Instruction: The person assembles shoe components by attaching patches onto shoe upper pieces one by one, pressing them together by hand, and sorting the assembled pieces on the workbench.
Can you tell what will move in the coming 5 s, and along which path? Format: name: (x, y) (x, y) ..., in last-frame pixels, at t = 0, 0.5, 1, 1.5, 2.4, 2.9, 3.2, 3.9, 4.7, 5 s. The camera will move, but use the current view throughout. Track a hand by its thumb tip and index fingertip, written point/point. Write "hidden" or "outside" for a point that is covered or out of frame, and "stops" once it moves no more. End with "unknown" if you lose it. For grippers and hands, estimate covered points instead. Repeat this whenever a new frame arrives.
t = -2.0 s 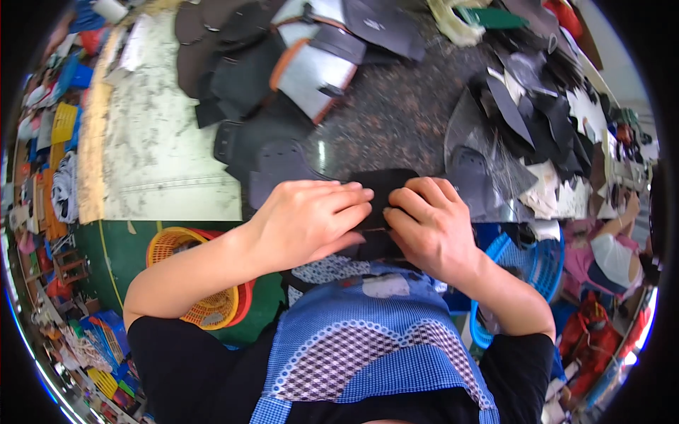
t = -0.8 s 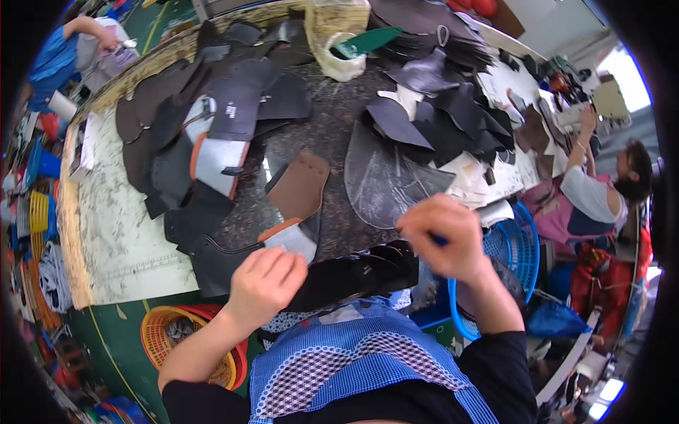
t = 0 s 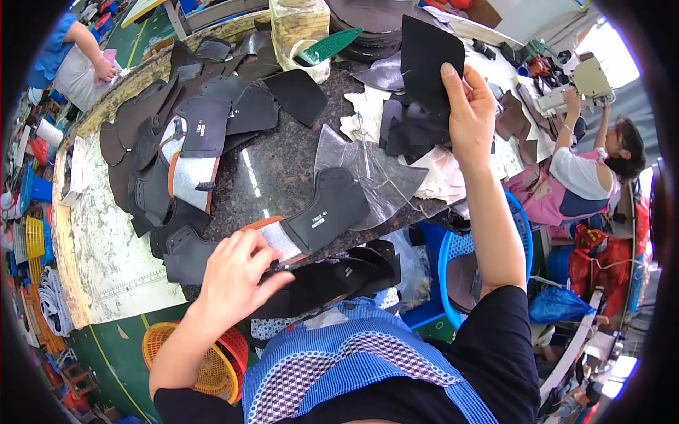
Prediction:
black leather shoe upper: (276, 242) (282, 256) (282, 256) (282, 256) (279, 257) (255, 278) (255, 278) (255, 278) (268, 269) (263, 266)
black fabric patch: (430, 66) (330, 210) (313, 260) (265, 207) (332, 163) (275, 236) (273, 270) (274, 245) (276, 251) (263, 254)
black fabric patch: hidden (368, 108) (401, 88) (404, 111) stops
left hand: (281, 276)/(275, 254) (343, 200)/(344, 178) (321, 267)/(329, 232) (256, 214)/(263, 197) (277, 285)/(284, 271) (262, 257)/(262, 223) (229, 282)/(242, 277) (243, 272)/(261, 257) (254, 282)/(265, 267) (247, 283)/(254, 268)
right hand: (443, 66)/(432, 66) (392, 107)/(376, 101) (410, 96)/(398, 101) (311, 232)/(305, 217) (360, 169)/(352, 162) (321, 245)/(303, 228) (312, 288)/(293, 277) (296, 275)/(289, 264) (302, 283)/(287, 266) (290, 283)/(277, 267)

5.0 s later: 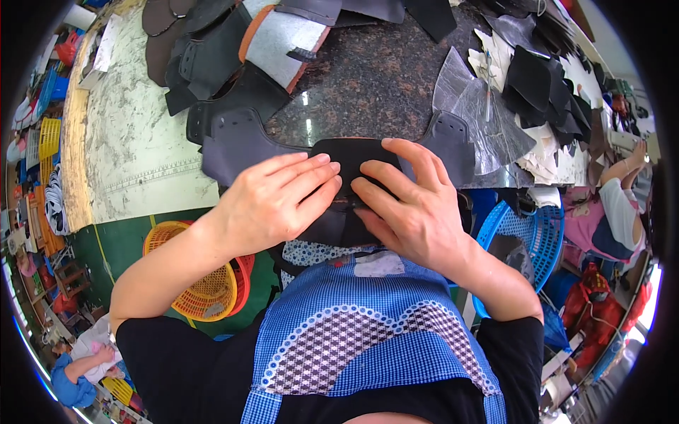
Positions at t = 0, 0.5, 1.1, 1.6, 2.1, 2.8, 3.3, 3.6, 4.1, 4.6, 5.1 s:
black leather shoe upper: (348, 180) (366, 221) (378, 223) (378, 223) (378, 223) (378, 223) (378, 223) (378, 223) hidden hidden hidden
black leather shoe upper: (282, 47) (280, 41) (361, 169) (368, 176) (368, 176) (368, 176) (364, 175) (356, 177) (374, 220) stops
black leather shoe upper: hidden hidden (275, 6) (275, 6) (275, 6) (275, 6) (275, 6) (275, 6) outside outside (367, 158)
black fabric patch: (350, 164) (372, 218) hidden hidden hidden hidden hidden hidden hidden hidden hidden
black fabric patch: (528, 77) (528, 77) (528, 77) (528, 77) (528, 77) (528, 77) (528, 77) (528, 77) (528, 77) (528, 77) (562, 77)
black fabric patch: (432, 17) (432, 17) (427, 7) (461, 67) (393, 82) (382, 151) (372, 161) (360, 162) (374, 218) hidden hidden
left hand: (317, 196)/(333, 179) (305, 50)/(301, 12) (352, 197)/(363, 188) (359, 112)/(359, 69) (353, 77)/(356, 67) (346, 197)/(366, 179) (338, 199)/(356, 178) (339, 206)/(349, 186) outside outside (362, 191)/(372, 176)
right hand: (371, 210)/(365, 185) (387, 258)/(386, 247) (445, 20)/(452, 15) (490, 65)/(481, 55) (449, 101)/(428, 111) (420, 184)/(420, 171) (404, 194)/(401, 181) (381, 214)/(377, 189) (391, 255)/(392, 240) (544, 118)/(557, 103) (567, 69)/(559, 65)

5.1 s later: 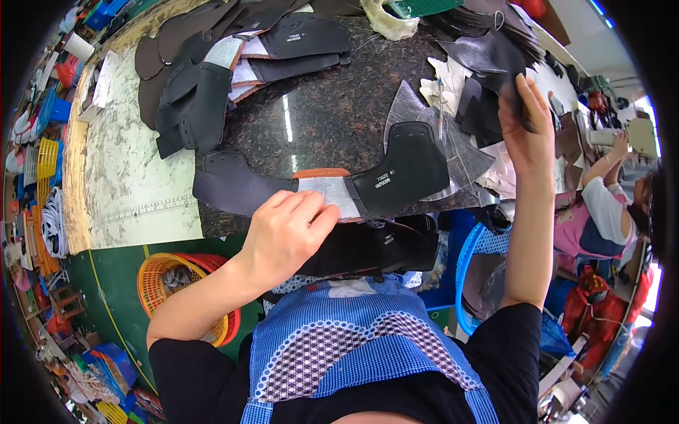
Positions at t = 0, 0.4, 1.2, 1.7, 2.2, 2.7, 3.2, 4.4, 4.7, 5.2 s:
black leather shoe upper: (327, 196) (330, 207) (330, 207) (330, 207) (308, 207) (346, 258) (403, 249) stops
black leather shoe upper: (223, 55) (223, 55) (223, 55) (223, 55) (223, 55) (242, 45) (325, 201) (308, 214) stops
black fabric patch: (511, 90) (362, 170) (338, 182) (335, 188) (319, 197) (351, 253) hidden hidden hidden hidden
black fabric patch: hidden hidden hidden hidden hidden hidden (517, 97) (606, 103) (553, 92) (555, 101)
bunch of black patches: (486, 114) (486, 114) (486, 114) (486, 114) (486, 114) (486, 114) (486, 114) (542, 108) (506, 121) (501, 115)
left hand: (322, 226)/(329, 212) (325, 185)/(328, 162) (302, 224)/(323, 208) (309, 230)/(322, 207) (304, 238)/(309, 209) (232, 47)/(227, 26) (309, 223)/(322, 212) (512, 143)/(511, 64) (502, 134)/(505, 102) (465, 109)/(497, 76)
right hand: (516, 80)/(509, 78) (376, 156)/(353, 152) (367, 202)/(363, 191) (366, 210)/(360, 201) (336, 235)/(332, 216) (364, 286)/(371, 280) (519, 109)/(526, 102) (622, 140)/(615, 122) (573, 120)/(569, 113) (573, 127)/(566, 120)

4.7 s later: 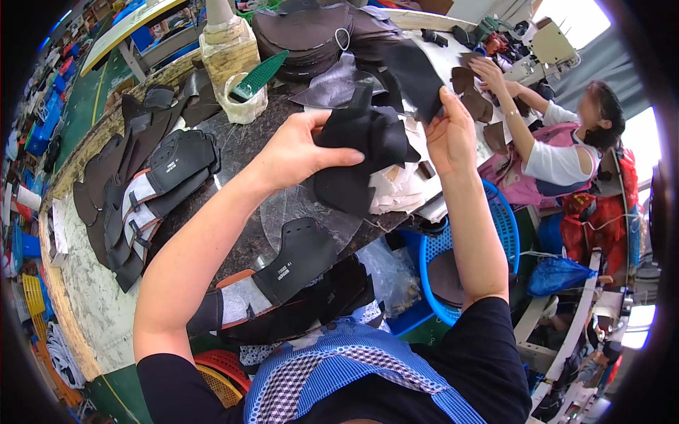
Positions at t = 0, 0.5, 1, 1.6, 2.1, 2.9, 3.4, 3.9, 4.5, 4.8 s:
black fabric patch: (414, 76) (418, 85) (369, 125) (414, 97) (337, 151) (297, 264) (321, 275) (242, 283) (245, 301) (242, 285)
bunch of black patches: (366, 143) (359, 140) (359, 140) (341, 134) (338, 139) stops
left hand: (361, 163)/(359, 124) (325, 154)/(336, 107) (321, 159)/(319, 132) (341, 175)/(329, 131) (111, 279)/(85, 261) (302, 282)/(284, 281) (287, 307)/(286, 301) (194, 292)/(218, 268) (210, 306)/(218, 290) (225, 316)/(228, 300)
right hand: (448, 90)/(441, 86) (449, 98)/(439, 95) (401, 120)/(377, 125) (421, 122)/(391, 123) (378, 141)/(367, 142) (299, 300)/(310, 269) (353, 267)/(355, 266) (343, 248)/(338, 213) (260, 284)/(242, 241) (273, 292)/(256, 284)

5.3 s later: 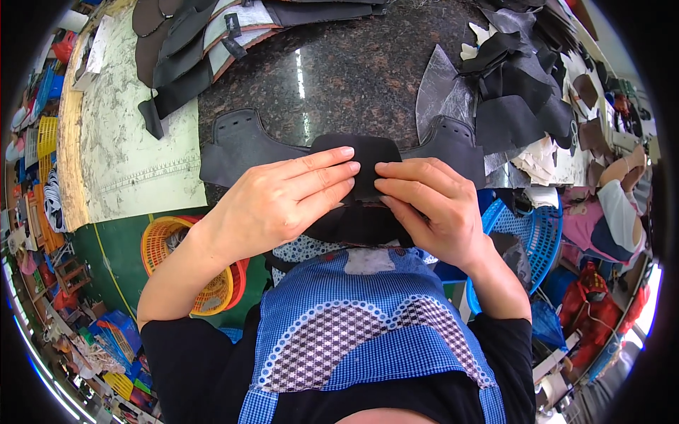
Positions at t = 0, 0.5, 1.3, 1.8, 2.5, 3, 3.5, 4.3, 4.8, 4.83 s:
black leather shoe upper: (355, 180) (345, 184) (355, 223) (355, 223) (355, 223) (355, 223) (355, 223) hidden hidden hidden
black leather shoe upper: (239, 19) (239, 19) outside (350, 163) (344, 181) (344, 181) (352, 175) (363, 227) (360, 221) (360, 221)
black leather shoe upper: hidden hidden (238, 22) (238, 22) (238, 22) (238, 22) (238, 22) (251, 19) outside outside
black fabric patch: (363, 161) (348, 170) (390, 235) hidden hidden hidden hidden hidden hidden hidden
black fabric patch: (507, 123) (507, 123) (507, 123) (556, 120) (361, 162) (360, 151) (355, 158) (382, 236) (389, 234) (389, 234)
bunch of black patches: (515, 74) (515, 74) (515, 74) (515, 74) (515, 74) (515, 74) (515, 74) (515, 74) (476, 41) (480, 38)
left hand: (323, 201)/(344, 182) (318, 211)/(333, 185) outside (352, 201)/(371, 166) (339, 161)/(350, 139) (306, 185)/(346, 168) (320, 200)/(348, 177) (243, 40)/(240, 10) (184, 2)/outside (177, 5)/outside
right hand: (389, 199)/(387, 184) (369, 217)/(359, 189) (490, 184)/(502, 169) (568, 126)/(566, 114) (416, 165)/(415, 123) (391, 195)/(388, 178) (376, 206)/(370, 181) (405, 234)/(408, 215) (496, 9)/outside (510, 12)/(512, 2)

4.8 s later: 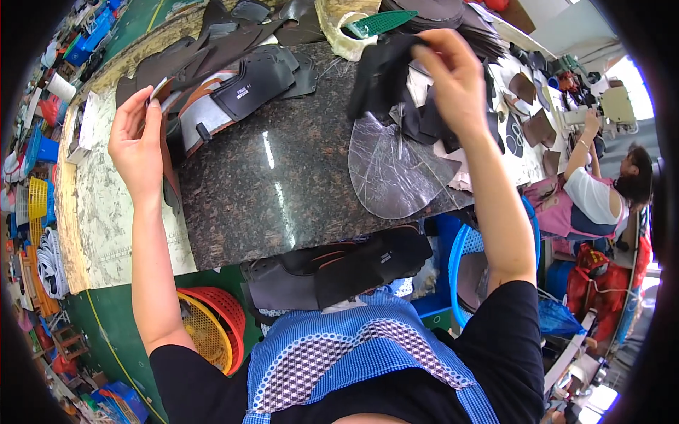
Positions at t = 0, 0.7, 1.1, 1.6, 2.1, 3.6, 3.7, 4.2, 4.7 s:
black leather shoe upper: (159, 89) (204, 102) (260, 152) (307, 236) stops
black fabric patch: hidden hidden hidden (422, 133) (411, 115) (312, 214) (313, 217) (300, 235) (325, 219)
bunch of black patches: (398, 85) (433, 128) (450, 126) (456, 135) (441, 132) (441, 122) stops
left hand: (153, 102)/(149, 89) (186, 115)/(187, 96) (240, 184)/(251, 173) (352, 205)/(357, 147) (381, 98)/(395, 80) (285, 232)/(305, 212) (286, 235)/(306, 217) (287, 223)/(299, 218) (282, 225)/(305, 207)
right hand: (414, 52)/(414, 41) (410, 107)/(410, 85) (316, 241)/(311, 222) (439, 131)/(450, 120) (444, 108)/(449, 100) (361, 227)/(356, 211) (361, 227)/(355, 211) (341, 283)/(352, 193) (358, 246)/(352, 228)

